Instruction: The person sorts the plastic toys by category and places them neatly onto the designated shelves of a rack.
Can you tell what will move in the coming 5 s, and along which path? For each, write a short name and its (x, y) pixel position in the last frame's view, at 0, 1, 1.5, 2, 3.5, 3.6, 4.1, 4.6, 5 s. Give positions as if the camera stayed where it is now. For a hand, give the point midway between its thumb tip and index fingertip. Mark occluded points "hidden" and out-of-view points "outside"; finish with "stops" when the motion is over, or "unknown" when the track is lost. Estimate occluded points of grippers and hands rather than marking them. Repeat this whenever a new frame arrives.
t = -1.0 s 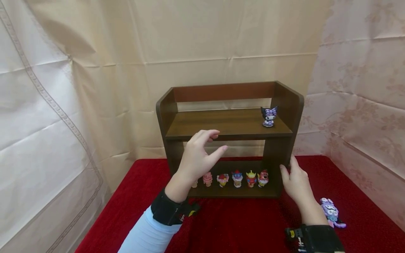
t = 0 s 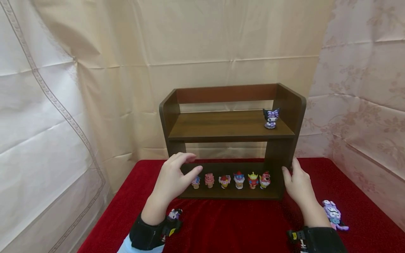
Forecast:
small purple-eared Kuromi figurine: (175, 215) (175, 215) (175, 215) (175, 215) (179, 220) (179, 220) (180, 219) (180, 207) (182, 205)
left hand: (199, 163) (184, 175) (183, 196) (178, 206) (184, 215) (185, 215) (184, 216) (185, 207) (188, 203)

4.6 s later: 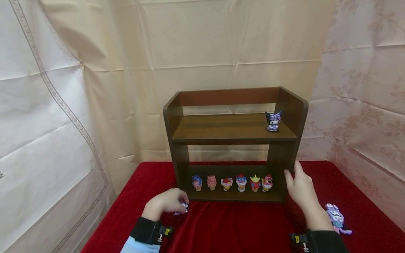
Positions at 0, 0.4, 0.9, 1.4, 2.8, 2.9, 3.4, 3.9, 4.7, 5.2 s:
small purple-eared Kuromi figurine: (182, 209) (185, 206) (188, 204) (189, 205) (198, 183) (198, 181) (197, 170) (210, 151) (231, 128) (242, 121)
left hand: (187, 209) (190, 205) (192, 206) (192, 207) (201, 184) (201, 182) (199, 172) (213, 154) (233, 130) (245, 122)

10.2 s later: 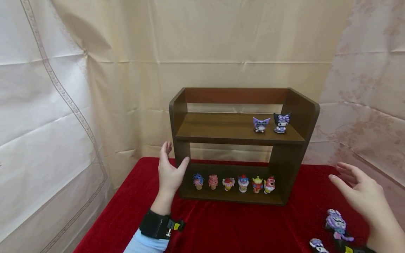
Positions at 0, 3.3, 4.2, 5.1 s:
lavender bunny-costume Kuromi figurine: (337, 223) hidden (329, 198) (329, 188)
left hand: (178, 149) (184, 160) stops

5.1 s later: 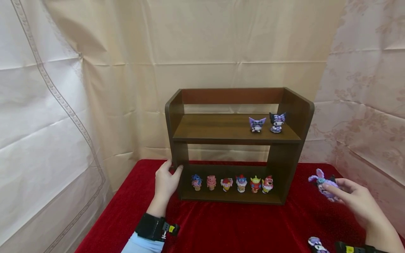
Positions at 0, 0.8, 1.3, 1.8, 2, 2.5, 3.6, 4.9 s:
lavender bunny-costume Kuromi figurine: (326, 186) (322, 181) (313, 177) (296, 175) (289, 173) (274, 154) (232, 113) (227, 121)
right hand: (326, 186) (322, 179) (314, 176) (298, 174) (291, 171) (274, 154) (232, 112) (227, 116)

